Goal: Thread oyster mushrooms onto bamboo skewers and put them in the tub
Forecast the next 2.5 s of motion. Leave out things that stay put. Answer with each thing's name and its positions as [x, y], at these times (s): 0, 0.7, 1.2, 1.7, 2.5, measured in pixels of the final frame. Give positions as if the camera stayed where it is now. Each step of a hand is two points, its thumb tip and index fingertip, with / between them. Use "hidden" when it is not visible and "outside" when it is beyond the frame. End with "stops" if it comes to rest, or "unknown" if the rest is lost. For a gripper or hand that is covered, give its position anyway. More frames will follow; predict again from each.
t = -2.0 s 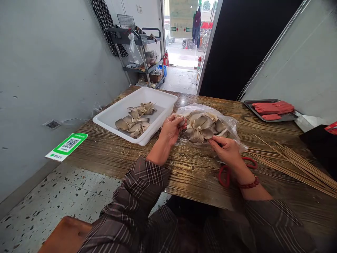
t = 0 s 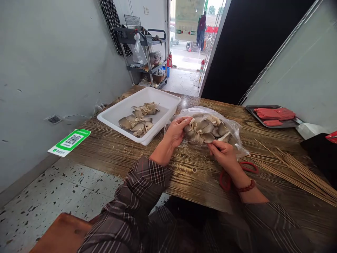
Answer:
right hand: [208, 144]/[211, 154] [207, 144]/[211, 155] [208, 144]/[210, 153] [208, 144]/[212, 154] [211, 133]/[210, 141]

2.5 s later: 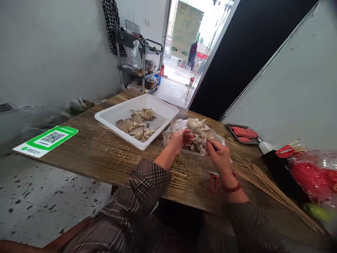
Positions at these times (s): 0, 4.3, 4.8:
bamboo skewer loaded with oyster mushrooms: [199, 136] [142, 126] [141, 125]
right hand: [208, 143]/[206, 150] [147, 128]/[143, 129] [153, 126]/[145, 127]

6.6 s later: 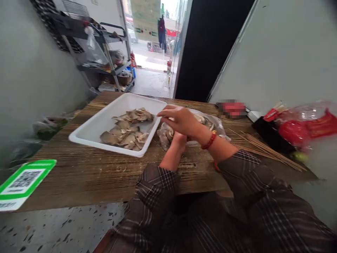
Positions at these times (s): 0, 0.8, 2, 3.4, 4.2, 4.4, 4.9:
thin bamboo skewer: hidden hidden hidden [214, 139] [207, 135] [205, 136] [202, 136]
round-capped oyster mushroom: hidden hidden hidden hidden hidden [181, 124] [187, 131]
left hand: [191, 125]/[191, 128] [195, 124]/[193, 126] [189, 123]/[188, 124] [184, 123]/[184, 123] [183, 126]/[181, 119] [182, 127]/[180, 120] [187, 130]/[184, 130]
right hand: [163, 118]/[158, 118] [227, 134]/[223, 133] [232, 131]/[231, 132] [208, 126]/[205, 130] [205, 132]/[202, 136] [203, 134]/[200, 138] [202, 136]/[197, 138]

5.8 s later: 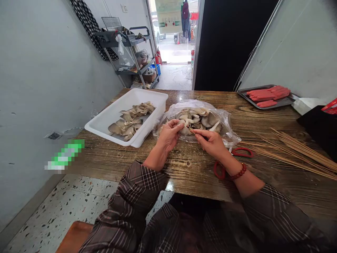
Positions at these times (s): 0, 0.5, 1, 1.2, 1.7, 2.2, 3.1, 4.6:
round-capped oyster mushroom: [185, 129] [188, 130] [190, 131] [189, 133] [185, 131] [192, 130] stops
small pale oyster mushroom: hidden hidden hidden hidden hidden [183, 121] [178, 118] [186, 122]
left hand: [186, 124]/[181, 124] [190, 126]/[183, 126] [193, 127]/[188, 126] [193, 127]/[190, 130] [189, 125]/[184, 129] [186, 121]/[187, 123] [179, 116]/[175, 116] [187, 123]/[186, 121]
right hand: [195, 136]/[189, 132] [195, 135]/[190, 135] [195, 134]/[192, 137] [194, 135]/[192, 138] [193, 136]/[190, 139] [197, 132]/[196, 136] stops

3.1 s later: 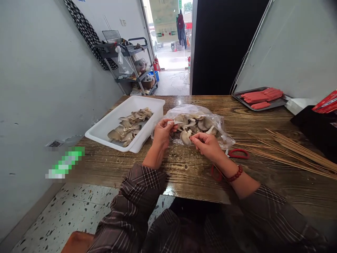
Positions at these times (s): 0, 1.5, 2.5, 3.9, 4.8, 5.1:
thin bamboo skewer: [194, 141] [196, 140] [195, 140] [196, 142] [204, 134] [204, 134]
round-capped oyster mushroom: [186, 137] [187, 136] [185, 135] [187, 141] [197, 134] [195, 135]
small pale oyster mushroom: [174, 123] [182, 126] [184, 128] [188, 133] [197, 129] [197, 129]
left hand: [175, 122]/[172, 122] [183, 127]/[182, 126] [185, 124]/[183, 128] [190, 132]/[187, 134] [185, 135]/[189, 132] [185, 137]/[189, 137]
right hand: [191, 138]/[190, 143] [193, 136]/[192, 141] [191, 138]/[189, 139] [193, 140]/[190, 143] [204, 134]/[201, 136] [202, 135]/[199, 137]

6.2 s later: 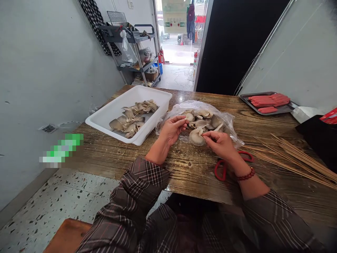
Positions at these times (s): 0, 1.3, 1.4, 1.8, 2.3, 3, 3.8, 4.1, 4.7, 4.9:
thin bamboo skewer: [206, 137] [206, 136] [206, 136] [206, 136] [205, 136] [206, 136] [216, 129] [215, 130] [208, 135] [208, 136]
round-capped oyster mushroom: [197, 136] [197, 136] [197, 136] [196, 136] [196, 136] [197, 136] [206, 129] [205, 129] [199, 135] [198, 136]
small pale oyster mushroom: [200, 131] [200, 130] [200, 130] [199, 129] [198, 130] [200, 129] [209, 123] [208, 124] [201, 128] [201, 129]
beige oyster mushroom piece: [189, 118] [190, 119] [190, 119] [194, 121] [196, 122] [198, 124] [208, 118] [207, 118] [199, 124] [198, 125]
left hand: [188, 120]/[186, 118] [190, 120]/[185, 121] [191, 120]/[185, 121] [193, 123]/[190, 123] [196, 123]/[195, 126] [196, 123]/[195, 125] [193, 126]/[195, 124] [193, 125]/[191, 126] [189, 121]/[185, 121] [189, 122]/[185, 120]
right hand: [204, 137]/[200, 139] [204, 137]/[200, 140] [204, 137]/[200, 140] [203, 136]/[200, 139] [202, 137]/[199, 138] [205, 136]/[200, 136] [214, 130]/[210, 130] [213, 130]/[208, 131] [207, 135]/[202, 137] [206, 136]/[201, 137]

